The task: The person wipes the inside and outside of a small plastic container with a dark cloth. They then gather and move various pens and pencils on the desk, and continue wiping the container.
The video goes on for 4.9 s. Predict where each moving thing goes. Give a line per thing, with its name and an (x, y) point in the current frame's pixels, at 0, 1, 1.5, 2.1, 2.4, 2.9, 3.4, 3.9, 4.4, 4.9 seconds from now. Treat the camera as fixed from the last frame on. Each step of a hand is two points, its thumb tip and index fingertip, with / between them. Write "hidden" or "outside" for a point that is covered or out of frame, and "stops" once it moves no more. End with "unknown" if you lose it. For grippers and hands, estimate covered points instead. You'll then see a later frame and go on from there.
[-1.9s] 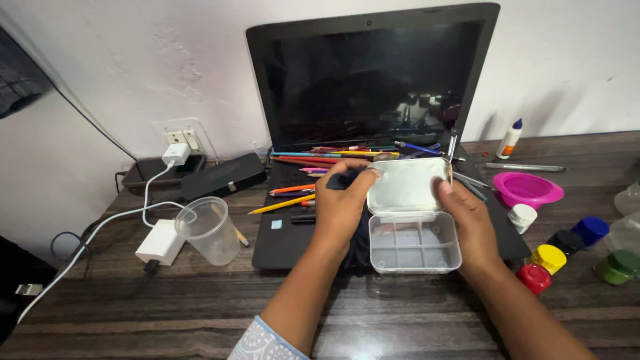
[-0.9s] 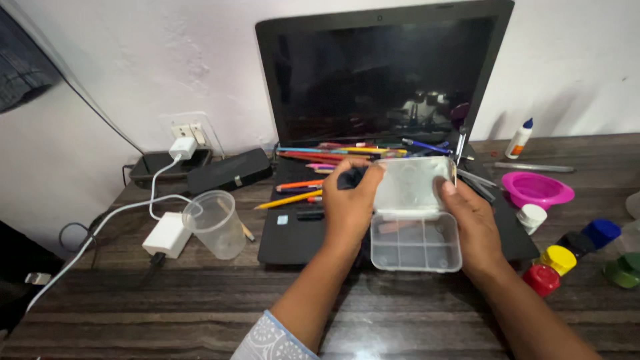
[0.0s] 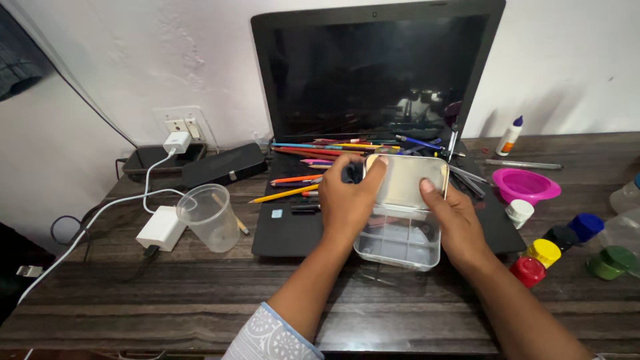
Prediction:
clear compartment box with hinged floral lid: (402, 212) (427, 203) (396, 164) (434, 201) (433, 187) (446, 187) (445, 185) (454, 179) (431, 147) (420, 132)
dark cloth: (353, 175) (343, 204) (419, 176) (396, 161) (344, 163) (401, 168) (396, 170) (387, 173) (394, 165) (427, 185)
left hand: (381, 161)/(365, 166) (426, 195)/(414, 183) (452, 221)/(448, 170) (421, 183)/(387, 147) (353, 154)/(335, 150) (436, 193)/(412, 156) (440, 208)/(408, 188) (423, 189)/(396, 168) (394, 181)/(393, 151) (417, 198)/(426, 172)
right hand: (426, 185)/(406, 181) (463, 169)/(436, 186) (479, 175)/(435, 173) (445, 171)/(424, 173) (479, 169)/(456, 161) (485, 166)/(462, 172) (488, 166)/(466, 167) (474, 172)/(457, 160) (446, 143)/(429, 139) (448, 139)/(421, 141)

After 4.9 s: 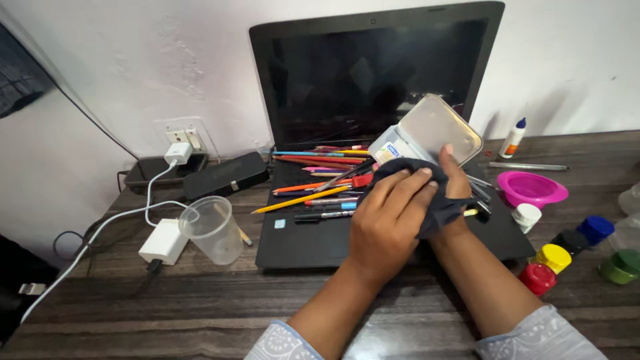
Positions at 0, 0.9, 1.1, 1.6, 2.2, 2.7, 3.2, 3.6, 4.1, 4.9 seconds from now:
clear compartment box with hinged floral lid: (422, 140) (403, 148) (400, 156) (390, 197) (390, 186) (408, 166) (381, 182) (376, 190) (361, 194) (394, 164)
dark cloth: (432, 196) (338, 174) (336, 178) (326, 162) (336, 166) (334, 188) (329, 159) (345, 164) (282, 158) (339, 186)
left hand: (422, 209)/(430, 183) (351, 158)/(341, 146) (335, 158)/(335, 149) (336, 161)/(330, 157) (343, 163)/(353, 170) (332, 151)/(340, 169) (345, 169)/(327, 164) (339, 165)/(327, 155) (294, 144)/(282, 147) (356, 163)/(329, 151)
right hand: (451, 147)/(424, 149) (415, 163)/(407, 145) (374, 198)/(397, 148) (430, 145)/(385, 145) (421, 166)/(413, 159) (459, 146)/(444, 140) (441, 150)/(403, 153) (414, 177)/(391, 145) (404, 192)/(372, 159) (432, 160)/(415, 130)

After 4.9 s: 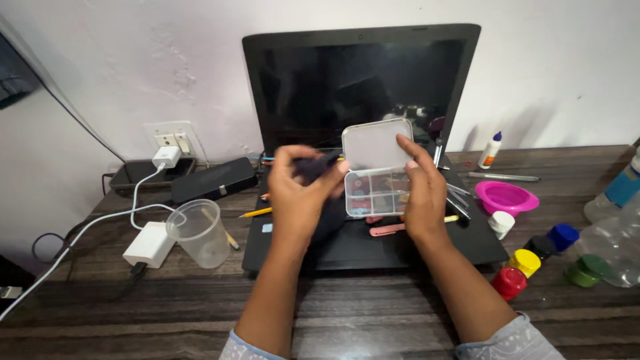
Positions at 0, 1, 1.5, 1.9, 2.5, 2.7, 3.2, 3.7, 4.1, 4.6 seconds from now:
clear compartment box with hinged floral lid: (378, 170) (395, 152) (387, 161) (387, 165) (384, 156) (376, 163) (378, 169) (375, 174) (363, 169) (367, 173)
dark cloth: (325, 190) (314, 209) (305, 204) (303, 204) (304, 213) (304, 209) (307, 207) (320, 196) (309, 210) (312, 219)
left hand: (342, 168)/(316, 157) (403, 199)/(368, 165) (380, 197)/(362, 165) (379, 175)/(354, 166) (408, 192)/(370, 157) (402, 194)/(367, 159) (381, 199)/(360, 158) (359, 179)/(350, 174) (406, 210)/(391, 183) (443, 235)/(401, 179)
right hand: (413, 167)/(398, 139) (420, 156)/(429, 126) (414, 162)/(416, 132) (415, 164)/(416, 136) (408, 167)/(414, 137) (405, 175)/(403, 143) (425, 172)/(409, 143) (426, 169)/(400, 146) (423, 170)/(388, 146) (431, 176)/(394, 149)

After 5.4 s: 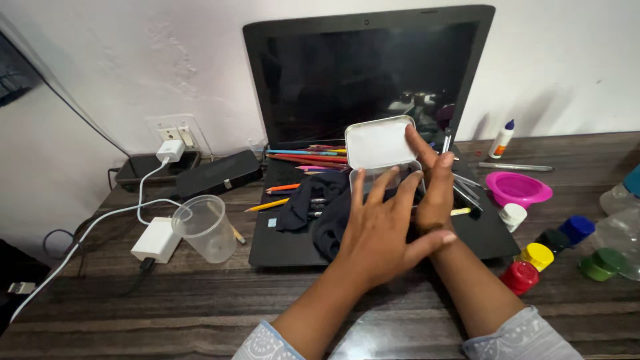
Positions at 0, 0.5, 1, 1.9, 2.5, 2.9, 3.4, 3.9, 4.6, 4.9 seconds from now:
clear compartment box with hinged floral lid: (384, 160) (381, 159) (379, 166) (391, 163) (393, 156) (396, 154) (392, 153) (408, 156) (406, 154) (413, 152)
dark cloth: (324, 208) (319, 207) (318, 208) (319, 206) (313, 208) stops
left hand: (451, 239)/(414, 176) (409, 198)/(392, 172) (438, 227)/(406, 201) (424, 222)/(407, 178) (401, 210)/(394, 196) (380, 197)/(378, 191) (387, 200)/(390, 195) (399, 211)/(388, 197) (380, 206)/(380, 186) (382, 200)/(380, 170)
right hand: (452, 158)/(411, 132) (445, 157)/(408, 134) (452, 155)/(404, 136) (452, 149)/(420, 130) (441, 159)/(426, 123) (454, 152)/(429, 123) (432, 143)/(408, 144) (445, 145)/(424, 153) (444, 147)/(415, 151) (453, 151)/(422, 152)

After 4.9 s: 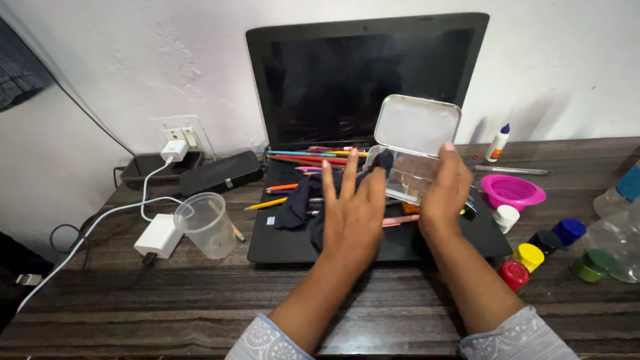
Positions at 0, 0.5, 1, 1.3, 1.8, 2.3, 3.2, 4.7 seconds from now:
clear compartment box with hinged floral lid: (412, 151) (399, 159) (415, 152) (407, 151) (407, 152) (394, 157) (367, 173) (373, 170)
dark cloth: (310, 204) (310, 201) (307, 202) (329, 188) (341, 203) (340, 204) (330, 192) (294, 209)
left hand: (381, 197)/(380, 168) (374, 200)/(375, 179) (388, 206)/(375, 174) (334, 157)/(321, 149) (366, 171)/(373, 169) (350, 161)/(351, 158) (324, 157)/(310, 158) (363, 190)/(361, 159)
right hand: (451, 150)/(421, 151) (437, 152)/(417, 162) (455, 148)/(428, 151) (447, 145)/(423, 153) (445, 152)/(418, 148) (429, 158)/(408, 158) (401, 158)/(381, 170) (401, 166)/(396, 180)

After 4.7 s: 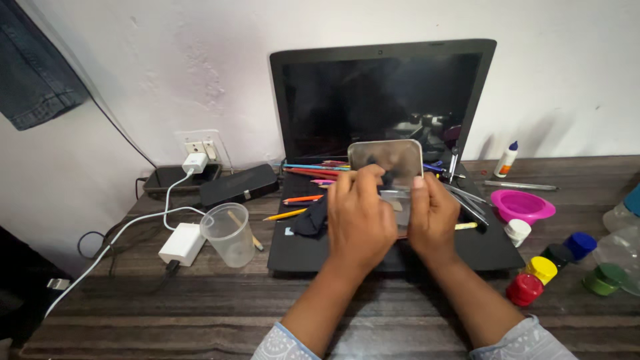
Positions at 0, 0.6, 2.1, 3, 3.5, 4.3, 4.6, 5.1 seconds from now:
clear compartment box with hinged floral lid: (390, 182) (395, 181) (417, 178) (413, 185) (423, 186) (433, 187) (441, 186) (402, 159)
dark cloth: (316, 218) (309, 219) (329, 214) (329, 214) (329, 214) (362, 221) (374, 206) (469, 166)
left hand: (381, 201)/(380, 172) (363, 190)/(368, 161) (415, 209)/(380, 143) (418, 231)/(395, 158) (436, 232)/(391, 153) (371, 234)/(345, 182) (365, 206)/(364, 185) (456, 193)/(455, 169)
right hand: (417, 178)/(411, 192) (435, 175)/(429, 200) (425, 179)/(396, 175) (452, 163)/(410, 155) (445, 164)/(407, 154) (470, 163)/(418, 154) (508, 162)/(421, 155) (475, 171)/(407, 163)

